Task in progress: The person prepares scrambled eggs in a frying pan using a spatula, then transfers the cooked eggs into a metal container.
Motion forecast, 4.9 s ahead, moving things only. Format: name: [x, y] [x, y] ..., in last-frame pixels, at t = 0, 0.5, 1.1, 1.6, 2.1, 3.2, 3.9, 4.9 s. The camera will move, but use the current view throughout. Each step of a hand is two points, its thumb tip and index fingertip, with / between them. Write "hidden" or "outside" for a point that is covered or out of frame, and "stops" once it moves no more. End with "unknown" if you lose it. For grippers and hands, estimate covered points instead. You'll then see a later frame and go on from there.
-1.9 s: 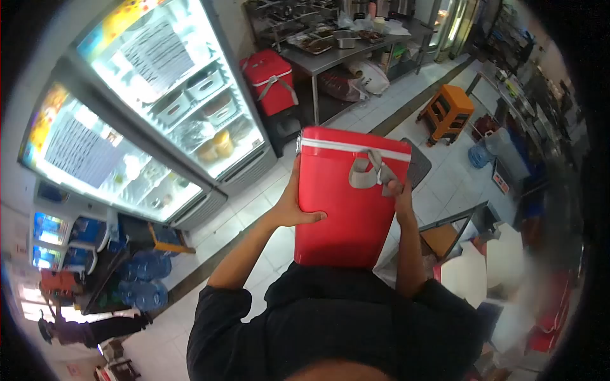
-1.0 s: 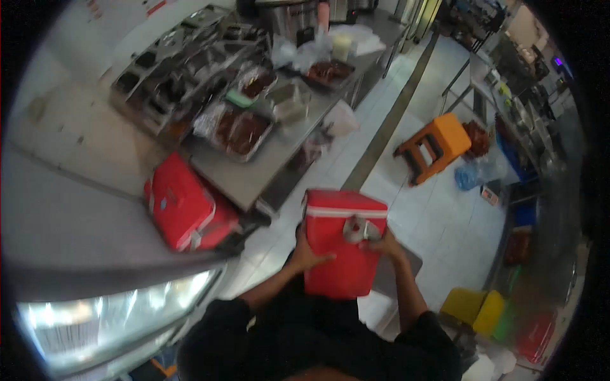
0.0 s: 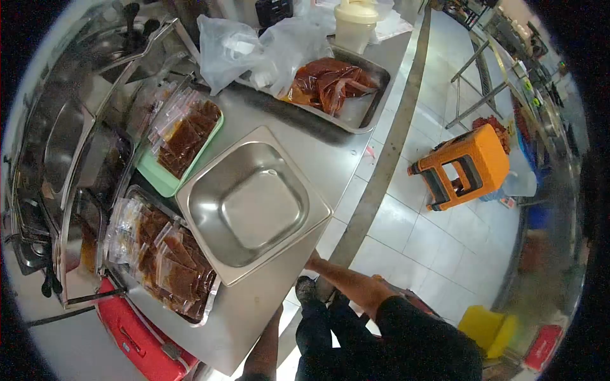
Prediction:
red cooler box with grey strap: [298, 287] [287, 273] hidden hidden hidden hidden hidden hidden
translucent plastic bag: [262, 52] [262, 52] [262, 52] [254, 11] [266, 48] hidden hidden hidden
left hand: [274, 293]/[262, 289] [323, 318]/[316, 312] [305, 43]/[272, 26] [321, 9]/[308, 6] outside outside unknown
right hand: [289, 259]/[288, 244] [369, 310]/[373, 298] [464, 209]/[463, 192] [331, 83]/[331, 42] [367, 71]/[360, 66] [448, 107]/[428, 88] [540, 242]/[537, 239] unknown

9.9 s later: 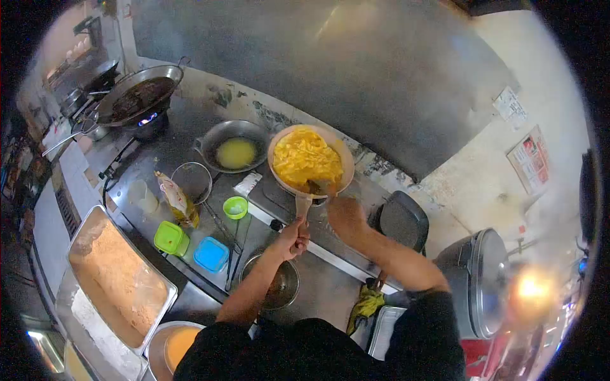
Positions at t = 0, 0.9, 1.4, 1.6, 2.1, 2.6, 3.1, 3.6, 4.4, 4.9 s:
beige frying pan with eggs: [311, 161] [317, 160] [319, 162] [319, 163] [314, 159] [314, 159] [316, 162] [314, 161] [327, 169] [326, 172]
metal spatula: [324, 189] [296, 164] [339, 188] [324, 180] [358, 151] [325, 159] [355, 178] [315, 162] [300, 156] [346, 194]
right hand: [336, 211]/[337, 207] [310, 185]/[312, 183] [364, 184]/[369, 181] [336, 196]/[338, 196] [375, 146]/[386, 151] [347, 173]/[343, 162] [395, 192]/[384, 180] [335, 174]/[338, 173] [309, 175]/[312, 174] [371, 190]/[373, 186]

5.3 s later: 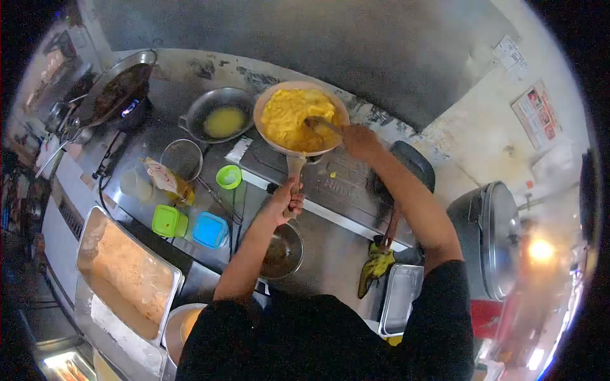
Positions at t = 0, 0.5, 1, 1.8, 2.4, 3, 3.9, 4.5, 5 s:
beige frying pan with eggs: [300, 118] [305, 121] [313, 121] [310, 118] [313, 119] [313, 119] [315, 121] [308, 122] [303, 120]
metal spatula: [325, 125] [330, 148] [330, 148] [330, 148] [330, 148] [330, 148] [330, 148] [330, 130] [319, 149]
yellow and black cloth: [376, 266] [376, 266] [358, 245] [318, 164] [277, 169] [313, 165] [350, 255] stops
right hand: [345, 137]/[343, 130] [355, 255]/[360, 250] [362, 241]/[364, 235] [306, 178]/[311, 165] [289, 193]/[289, 183] [304, 175]/[310, 164] [365, 252]/[377, 238] [349, 139]/[351, 129] [352, 154]/[356, 153]

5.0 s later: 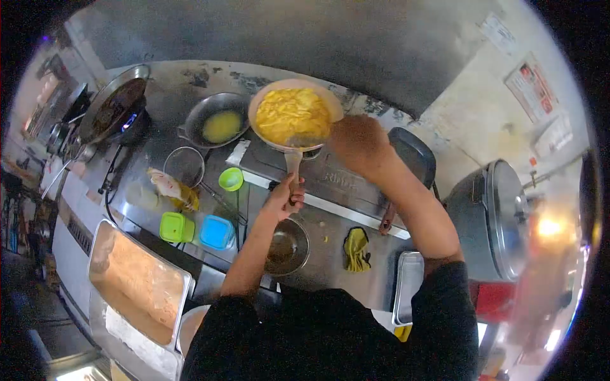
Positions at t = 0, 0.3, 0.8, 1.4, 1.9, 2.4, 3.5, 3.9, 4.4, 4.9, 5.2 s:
beige frying pan with eggs: [295, 115] [294, 115] [291, 113] [285, 113] [286, 113] [291, 113] [303, 115] [313, 119] [327, 129] stops
metal spatula: [311, 141] [300, 134] [335, 102] [303, 108] [330, 118] [321, 102] [304, 131] [310, 145] stops
right hand: [343, 142]/[347, 141] [306, 143]/[307, 144] [351, 94]/[359, 94] [321, 115]/[317, 115] [350, 110]/[352, 109] [335, 117]/[334, 109] [316, 137]/[332, 146] [389, 220]/[397, 218] [425, 233]/[421, 229] [474, 269]/[481, 265] [504, 251]/[516, 243]

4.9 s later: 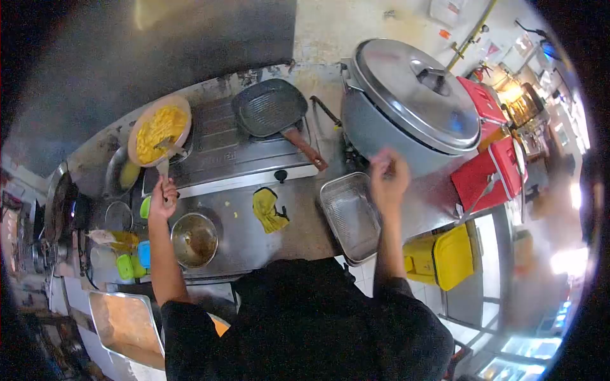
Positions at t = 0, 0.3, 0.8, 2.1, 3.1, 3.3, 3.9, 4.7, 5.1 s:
beige frying pan with eggs: [160, 130] [161, 131] [165, 129] [154, 132] [139, 140] [139, 140] [140, 139] [135, 140] [135, 139]
metal spatula: [173, 147] [173, 147] [173, 147] [173, 147] [164, 149] [162, 148] [145, 160] [169, 131] [157, 129]
large steel rice cooker lid: [419, 90] [419, 90] [418, 90] [419, 91] [338, 77] stops
right hand: [376, 161]/[385, 152] [409, 118]/[424, 101] [441, 69]/[436, 58] [432, 72]/[428, 69] [151, 150]/[156, 147] [158, 159]/[161, 156] [139, 157]/[142, 154] [160, 116]/[166, 111] [153, 118]/[155, 116]

